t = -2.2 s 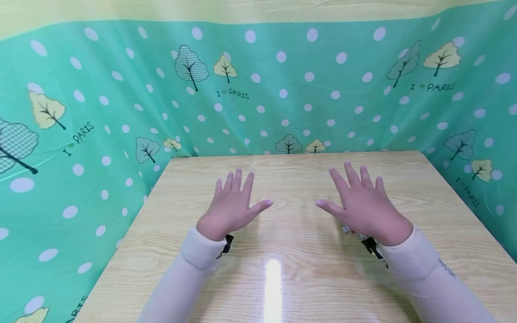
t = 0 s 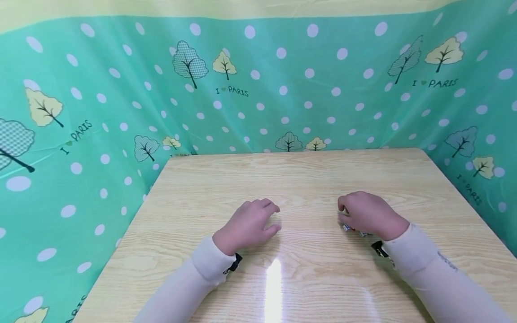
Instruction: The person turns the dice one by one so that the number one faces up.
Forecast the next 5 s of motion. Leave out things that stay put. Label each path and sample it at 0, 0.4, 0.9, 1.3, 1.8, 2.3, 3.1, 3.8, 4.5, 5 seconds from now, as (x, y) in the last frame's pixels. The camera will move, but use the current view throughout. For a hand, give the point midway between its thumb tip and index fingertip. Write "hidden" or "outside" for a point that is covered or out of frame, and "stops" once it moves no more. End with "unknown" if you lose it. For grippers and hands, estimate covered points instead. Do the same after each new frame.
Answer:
small white die: hidden hidden hidden hidden (334, 222) (326, 239) (321, 246) (321, 247) (321, 247) (318, 250)
left hand: (277, 221) (274, 218) (261, 206) (259, 205) (257, 208) (258, 213) (281, 234) (245, 203) (260, 216) (270, 223)
right hand: (341, 218) (343, 222) (344, 220) (343, 220) (330, 228) (323, 245) (319, 252) (320, 252) (323, 251) (318, 254)

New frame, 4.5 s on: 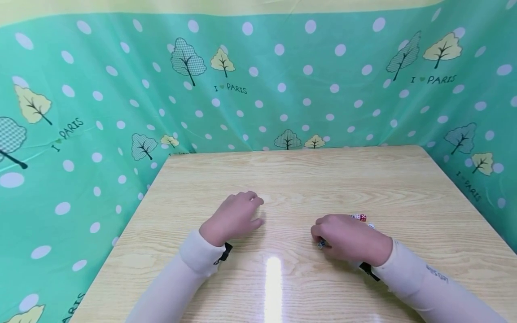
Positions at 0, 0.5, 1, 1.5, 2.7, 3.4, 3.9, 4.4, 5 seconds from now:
left hand: (258, 213) (269, 220) (262, 211) (253, 206) (269, 221) (259, 212) (252, 207) (241, 202) (239, 202)

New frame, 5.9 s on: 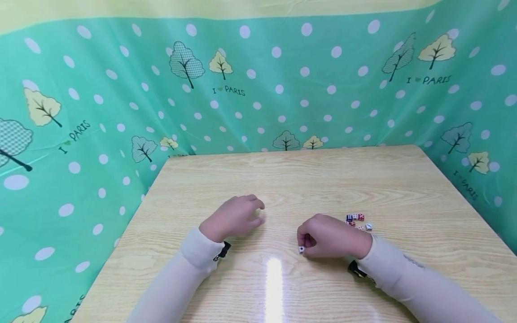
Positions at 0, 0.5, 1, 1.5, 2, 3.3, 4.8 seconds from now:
small white die: (301, 249) (292, 247) (288, 246) (283, 244) (283, 244) (271, 230) (270, 234)
left hand: (260, 216) (265, 224) (270, 231) (269, 237) (273, 242) (267, 235) (266, 239)
right hand: (304, 252) (294, 251) (289, 249) (284, 248) (287, 244) (309, 213) (343, 223)

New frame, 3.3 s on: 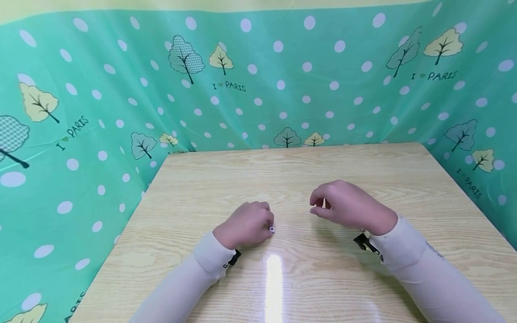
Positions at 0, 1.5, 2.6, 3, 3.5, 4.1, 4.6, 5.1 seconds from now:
small white die: (347, 223) (347, 223) (345, 223) (343, 222) (332, 229) (322, 236) stops
right hand: (311, 212) (345, 222) (345, 227) (344, 226) (332, 233) (322, 240) stops

